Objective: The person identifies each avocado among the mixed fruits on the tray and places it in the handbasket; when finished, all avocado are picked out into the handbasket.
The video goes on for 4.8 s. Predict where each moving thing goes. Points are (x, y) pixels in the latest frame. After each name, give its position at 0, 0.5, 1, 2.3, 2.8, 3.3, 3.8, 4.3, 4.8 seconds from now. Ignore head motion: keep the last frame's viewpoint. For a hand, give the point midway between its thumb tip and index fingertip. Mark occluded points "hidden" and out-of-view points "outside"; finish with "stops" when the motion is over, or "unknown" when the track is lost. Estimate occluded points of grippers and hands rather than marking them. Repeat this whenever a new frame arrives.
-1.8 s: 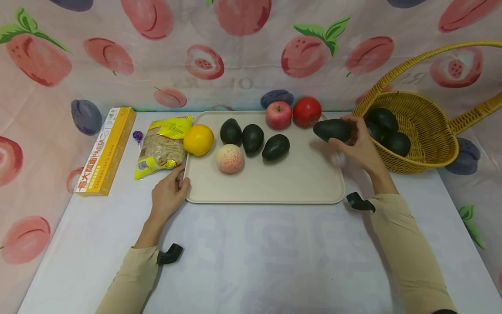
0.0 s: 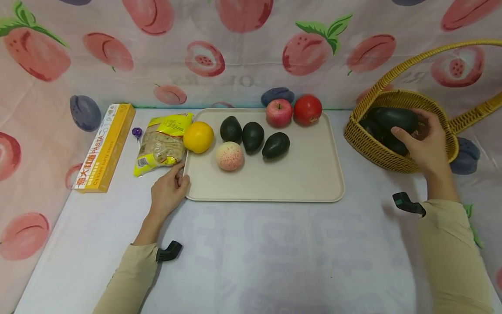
dark green avocado: (396, 120) (410, 117) (416, 120) (411, 129) stops
right hand: (403, 121) (417, 117) (423, 118) (421, 126) (421, 121) (423, 117) (416, 116) (399, 122) (376, 129)

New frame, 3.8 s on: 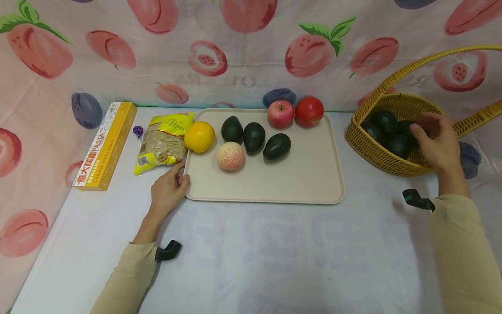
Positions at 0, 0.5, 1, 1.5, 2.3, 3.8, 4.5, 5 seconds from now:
dark green avocado: (277, 147) (277, 147) (277, 147) (277, 147) (277, 147) (281, 151) (315, 144) (341, 136)
right hand: (418, 119) (401, 125) (378, 131) (362, 134) (323, 142) (286, 150) (317, 141) (342, 133)

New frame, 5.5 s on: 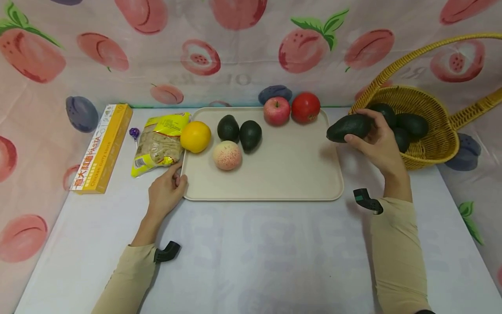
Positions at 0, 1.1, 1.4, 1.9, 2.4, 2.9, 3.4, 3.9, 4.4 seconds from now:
dark green avocado: (350, 128) (390, 125) (400, 126) (422, 124) (432, 128) (425, 130) (422, 135) (416, 136) (415, 136)
right hand: (353, 126) (394, 122) (407, 123) (423, 125) (435, 127) (428, 127) (424, 131) (419, 132) (418, 133)

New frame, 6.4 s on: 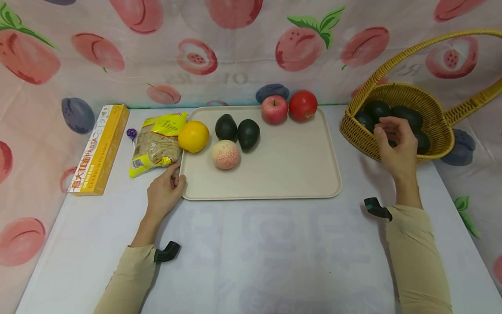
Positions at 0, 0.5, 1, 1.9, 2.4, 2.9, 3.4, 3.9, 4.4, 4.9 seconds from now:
dark green avocado: (249, 133) (249, 133) (249, 133) (249, 133) (249, 133) (249, 133) (249, 133) (249, 134) (258, 132) (280, 124)
right hand: (379, 124) (354, 124) (333, 124) (298, 130) (284, 131) (267, 132) (256, 129) (254, 131) (262, 129) (284, 120)

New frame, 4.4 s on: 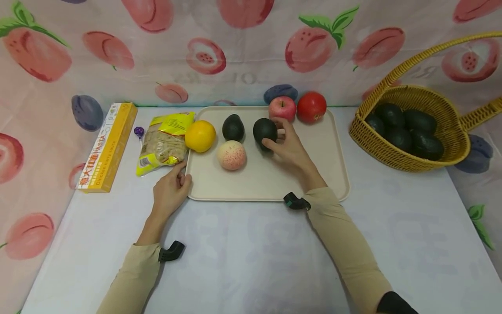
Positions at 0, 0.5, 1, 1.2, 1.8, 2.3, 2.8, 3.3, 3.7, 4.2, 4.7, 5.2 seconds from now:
dark green avocado: (265, 133) (288, 125) (311, 119) (318, 119) (343, 119) (363, 119) (384, 120) (402, 125) (410, 129) (412, 132) (419, 142) (428, 146)
right hand: (270, 130) (292, 122) (316, 116) (325, 116) (349, 117) (369, 117) (389, 119) (409, 121) (418, 124) (419, 131) (424, 140) (431, 141)

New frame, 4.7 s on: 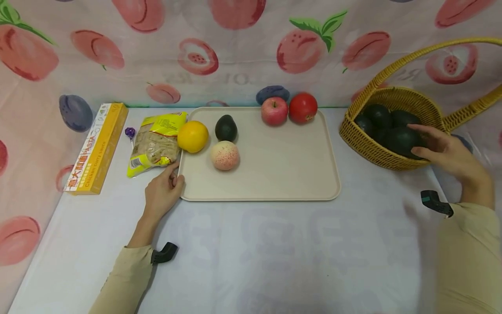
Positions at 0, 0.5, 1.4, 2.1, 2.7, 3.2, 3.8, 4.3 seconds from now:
dark green avocado: (405, 141) (414, 145) (416, 148) (414, 148) (409, 150) stops
right hand: (410, 139) (416, 141) (410, 144) (407, 143) (406, 145) (410, 140) (403, 138) (384, 140)

